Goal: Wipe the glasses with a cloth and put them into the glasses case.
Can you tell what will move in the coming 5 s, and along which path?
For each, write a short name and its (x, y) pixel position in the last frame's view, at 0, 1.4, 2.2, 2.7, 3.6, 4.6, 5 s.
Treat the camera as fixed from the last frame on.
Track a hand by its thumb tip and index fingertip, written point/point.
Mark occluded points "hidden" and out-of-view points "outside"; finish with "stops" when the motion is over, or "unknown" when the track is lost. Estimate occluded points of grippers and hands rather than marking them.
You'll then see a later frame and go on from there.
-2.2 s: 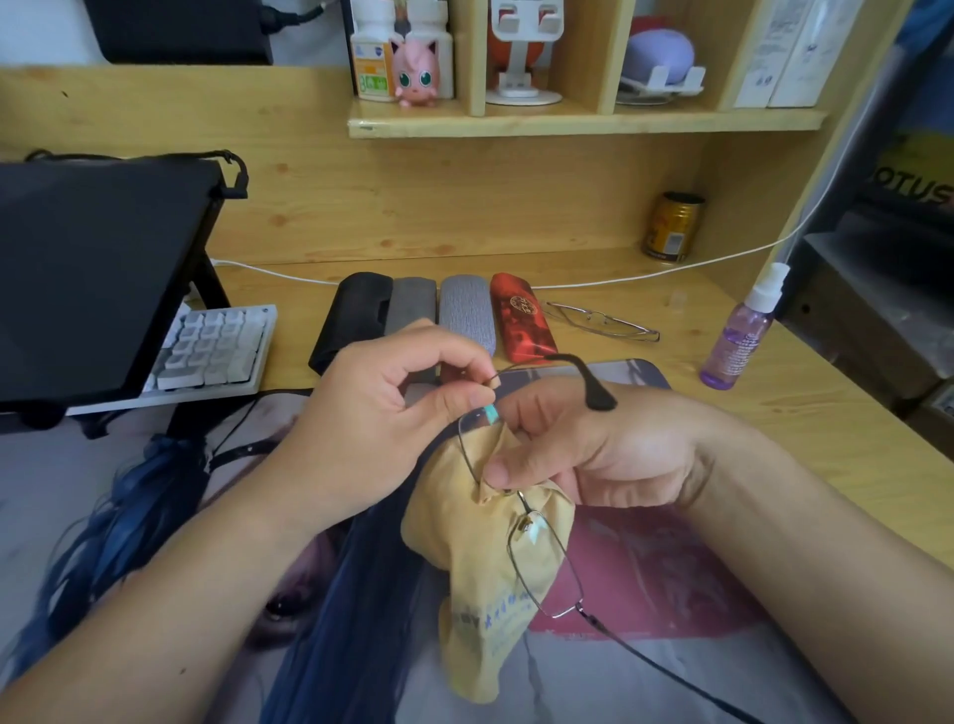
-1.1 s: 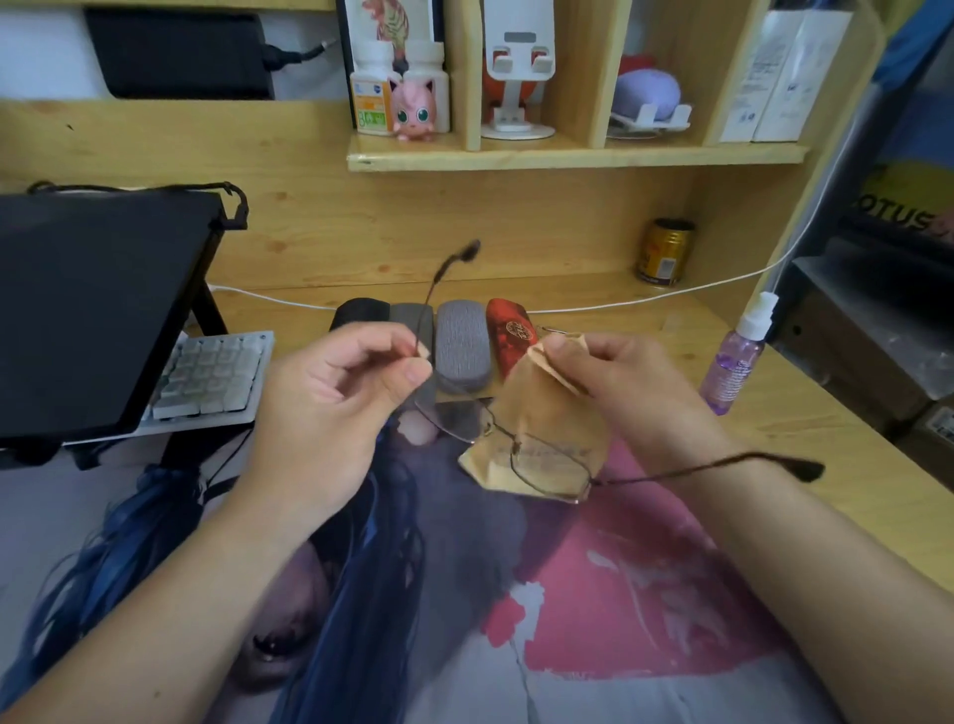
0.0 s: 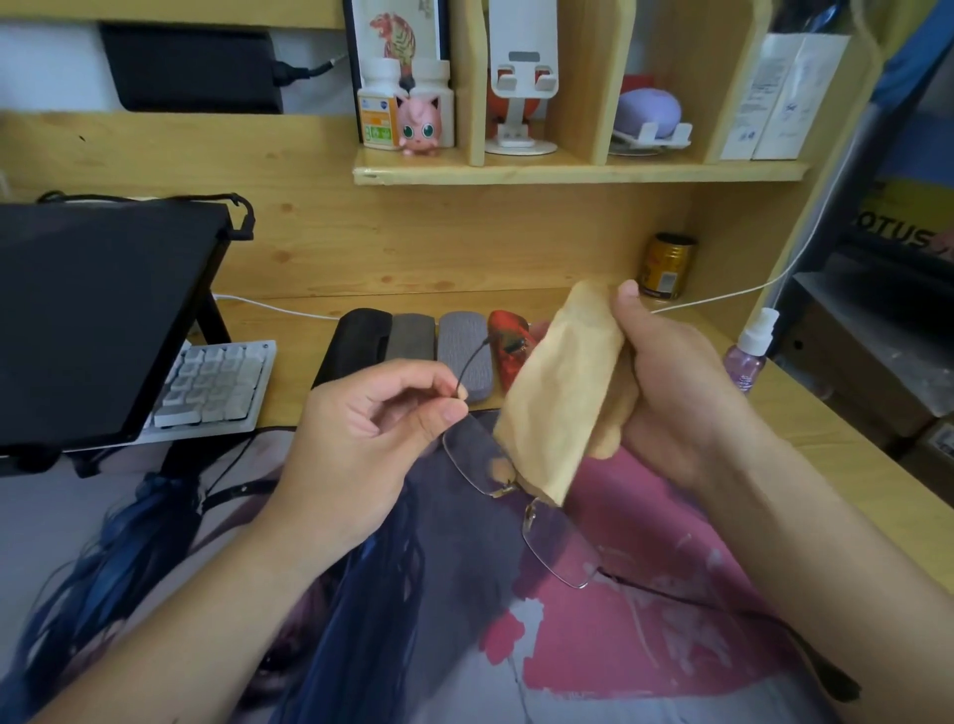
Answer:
wire glasses with black temples: (522, 496) (511, 501) (553, 513) (500, 451) (460, 432) (468, 427) (456, 421)
yellow cleaning cloth: (569, 391) (506, 499) (516, 508) (570, 416) (511, 535) (507, 529) (516, 530)
left hand: (466, 401)/(465, 398) (462, 398)/(475, 395) (483, 415)/(497, 410) (428, 375)/(433, 359) (394, 354)/(400, 337) (401, 356)/(403, 338) (386, 350)/(383, 332)
right hand: (615, 289)/(561, 322) (478, 475)/(468, 472) (473, 457)/(478, 449) (557, 343)/(540, 366) (486, 516)/(476, 505) (481, 464)/(489, 487) (483, 459)/(466, 469)

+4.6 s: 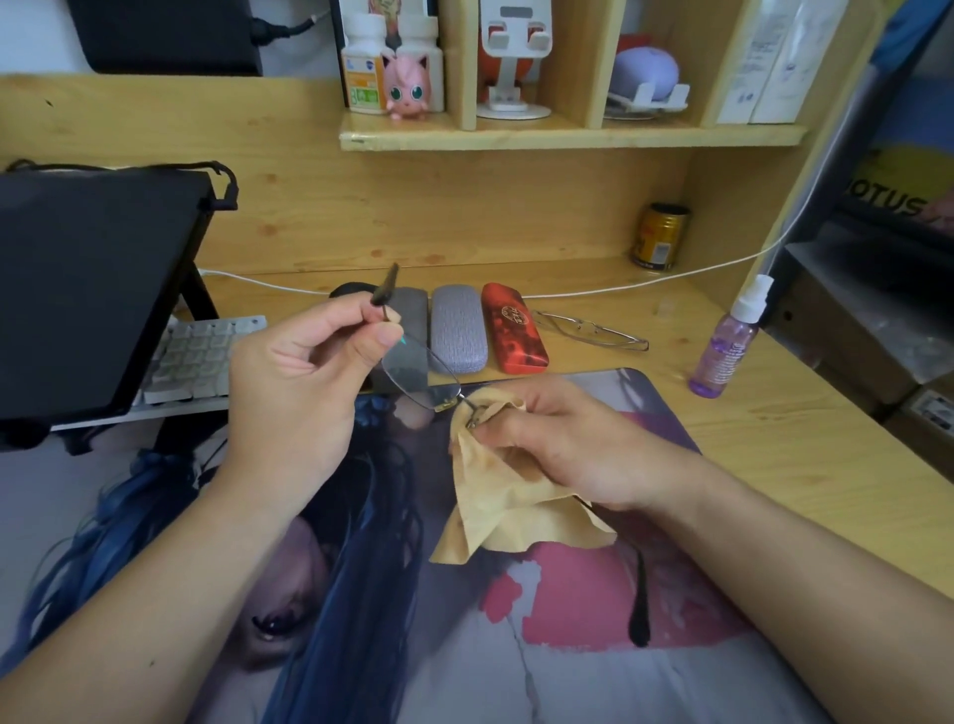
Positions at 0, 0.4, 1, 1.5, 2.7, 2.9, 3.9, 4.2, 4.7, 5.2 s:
wire glasses with black temples: (464, 397) (452, 392) (460, 399) (420, 348) (445, 373) (422, 403) (407, 455) stops
yellow cleaning cloth: (507, 490) (515, 491) (529, 490) (647, 417) stops
blue-grey fabric glasses case: (458, 328) (458, 328) (458, 328) (458, 328) (458, 328) (458, 328) (458, 328) (488, 330) (501, 277) (501, 367)
left hand: (395, 325)/(398, 305) (379, 319)/(377, 300) (392, 328)/(395, 315) (313, 305)/(317, 292) (362, 351)/(389, 340) (334, 398)/(354, 400) (507, 332)/(468, 298) (483, 319)/(461, 303) (495, 271)/(464, 251) (486, 383)/(460, 308)
right hand: (478, 431)/(486, 454) (480, 427)/(462, 438) (483, 419)/(503, 447) (526, 379)/(520, 335) (522, 375)/(508, 364) (502, 397)/(490, 399) (556, 356)/(567, 366) (576, 327)/(575, 342) (571, 331)/(566, 344) (467, 350)/(451, 335)

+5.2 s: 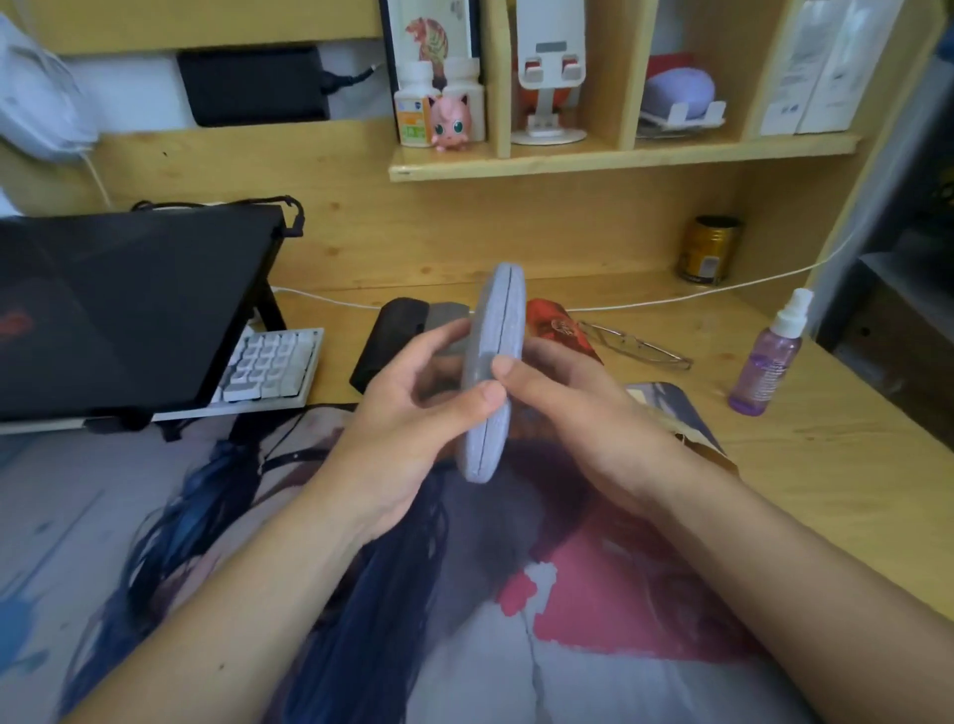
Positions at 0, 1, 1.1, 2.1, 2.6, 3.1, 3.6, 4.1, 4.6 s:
wire glasses with black temples: (447, 460) (447, 460) (447, 460) (466, 453) (466, 450) (466, 450) (466, 450) (466, 450) (459, 455)
blue-grey fabric glasses case: (492, 370) (354, 385) (359, 386) (345, 381) (374, 360) (402, 340) (457, 356) (371, 352) (360, 350)
pink cleaning cloth: hidden (376, 388) (379, 392) (370, 386) (385, 368) (399, 352) (473, 378) (399, 363) (390, 364)
left hand: (504, 389)/(485, 321) (344, 309)/(355, 313) (354, 313)/(369, 324) (336, 316)/(354, 322) unknown
right hand: (489, 359)/(479, 346) (524, 449)/(533, 450) (513, 456)/(524, 451) (538, 456)/(541, 436) (535, 454)/(530, 426) (558, 397)/(539, 391) (565, 322)/(528, 345) (548, 425)/(545, 423) (527, 452)/(533, 438)

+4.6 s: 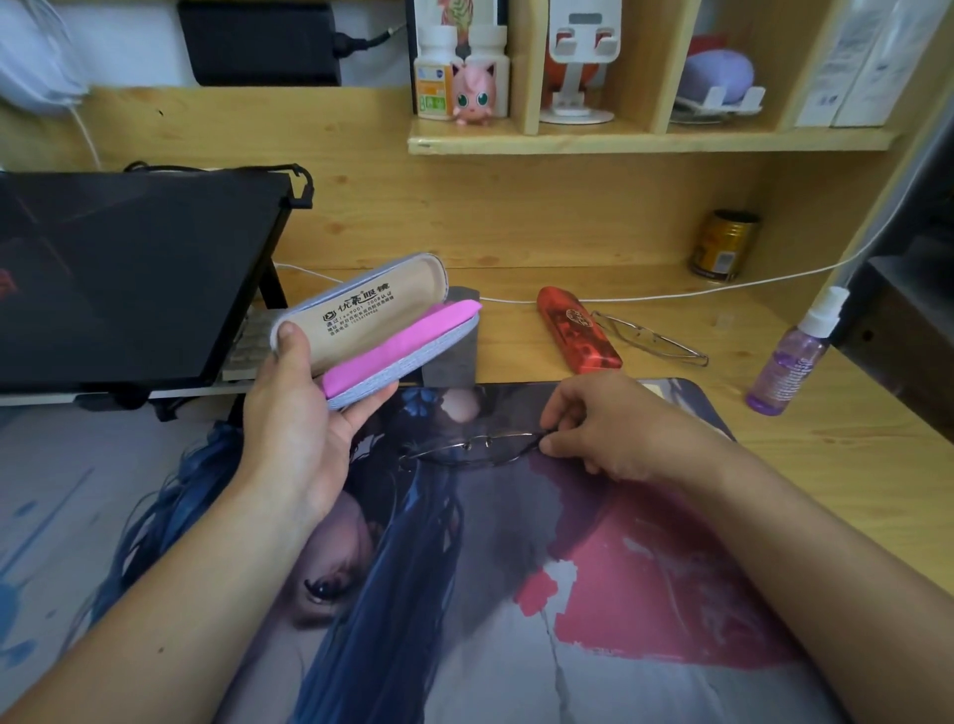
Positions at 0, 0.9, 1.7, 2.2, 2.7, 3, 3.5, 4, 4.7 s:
wire glasses with black temples: (475, 446) (518, 350) (475, 410) (477, 399) (477, 382) (481, 384) (481, 387) (486, 395) (490, 399)
blue-grey fabric glasses case: (379, 331) (426, 357) (475, 390) (474, 376) (477, 360) (483, 369) (482, 368) (490, 378) (492, 379)
pink cleaning cloth: (402, 348) (436, 382) (475, 410) (483, 404) (486, 386) (488, 388) (483, 391) (481, 401) (494, 404)
left hand: (291, 320)/(327, 314) (344, 331)/(377, 324) (401, 349)/(432, 346) (394, 341)/(437, 342) (444, 433)/(432, 324) (452, 433)/(428, 332) (453, 436)/(434, 331) (450, 445)/(439, 331) (456, 439)/(442, 339)
right hand: (542, 444)/(548, 431) (605, 358)/(603, 343) (553, 403)/(552, 405) (583, 309)/(534, 329) (554, 420)/(536, 323) (554, 430)/(541, 331) (558, 388)/(539, 334) (541, 425)/(513, 379) (615, 302)/(539, 335)

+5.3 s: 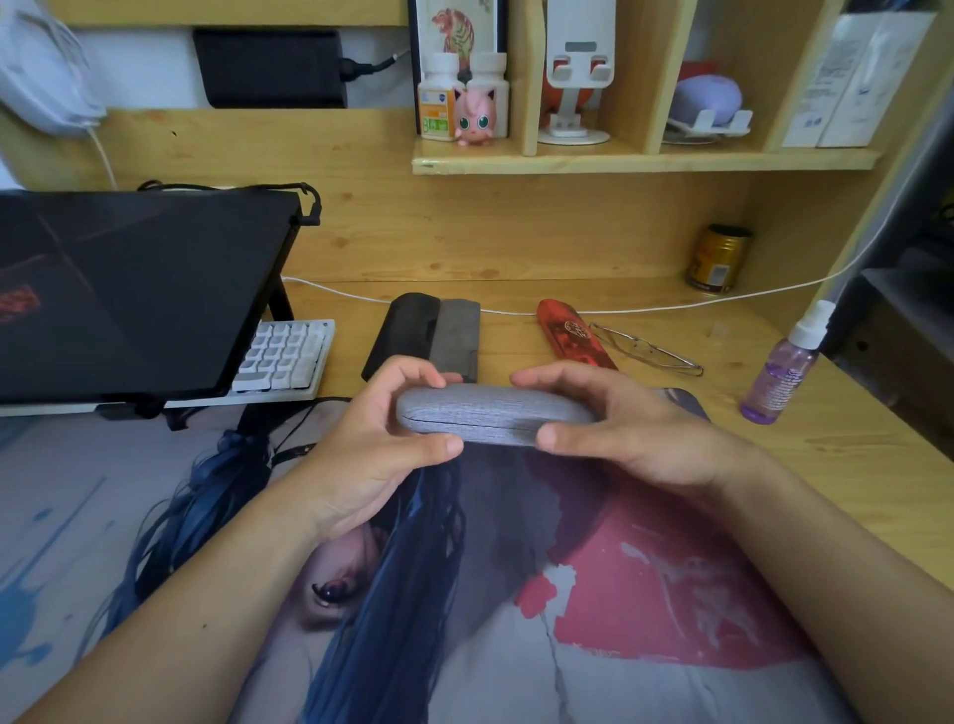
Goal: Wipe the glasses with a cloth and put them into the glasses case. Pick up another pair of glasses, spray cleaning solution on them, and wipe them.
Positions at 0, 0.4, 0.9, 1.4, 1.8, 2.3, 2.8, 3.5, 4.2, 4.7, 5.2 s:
blue-grey fabric glasses case: (492, 415) (436, 455) (273, 480) (245, 494) stops
gold wire glasses with clear temples: (647, 349) (647, 349) (647, 349) (647, 349) (647, 349) (639, 340) (560, 305) (543, 325) (542, 370) (546, 397) (523, 369)
left hand: (460, 457)/(446, 395) (424, 486)/(415, 423) (290, 524)/(234, 485) (482, 358)/(460, 337) (479, 376)/(457, 348) (481, 375)/(459, 347) (472, 340)/(474, 316) (455, 327)/(460, 324) (456, 375)/(476, 365) (464, 366)/(478, 369) (447, 354)/(454, 341)
right hand: (530, 435)/(513, 385) (500, 448)/(489, 393) (504, 437)/(492, 401) (562, 381)/(542, 382) (604, 359)/(583, 353) (700, 380)/(693, 366) (645, 328)/(655, 330) (622, 341)/(639, 330) (617, 370)/(607, 361) (625, 362)/(620, 369) (826, 297)/(823, 283)

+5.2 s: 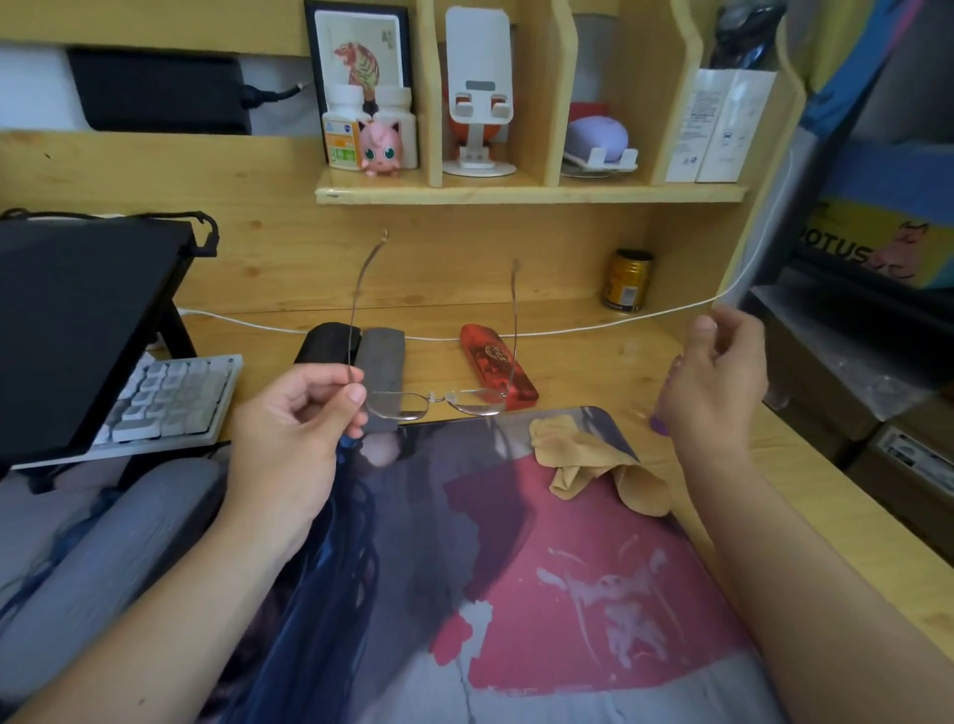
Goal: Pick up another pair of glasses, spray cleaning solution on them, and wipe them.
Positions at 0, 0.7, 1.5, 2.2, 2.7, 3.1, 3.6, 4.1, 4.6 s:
gold wire glasses with clear temples: (437, 399) (411, 387) (399, 366) (399, 382) (398, 362) (429, 375) (428, 376) (464, 391) (465, 395)
purple spray bottle: (671, 394) (576, 455) (548, 434) (527, 455) (532, 469) (532, 468) (532, 469) (508, 492) (508, 490)
left hand: (356, 389)/(361, 375) (333, 362)/(337, 346) (300, 351)/(307, 337) (311, 360)/(317, 348) (290, 353)/(322, 351) (325, 368)/(338, 359) (326, 367)/(336, 358) (380, 387)/(398, 371) (381, 384)/(396, 368)
right hand: (707, 318)/(705, 304) (542, 337)/(541, 349) (535, 363)/(535, 368) (516, 368)/(500, 378) (534, 344)/(500, 441) (521, 369)/(503, 444) (516, 369)/(504, 449) (482, 369)/(476, 471) (482, 387)/(483, 475)

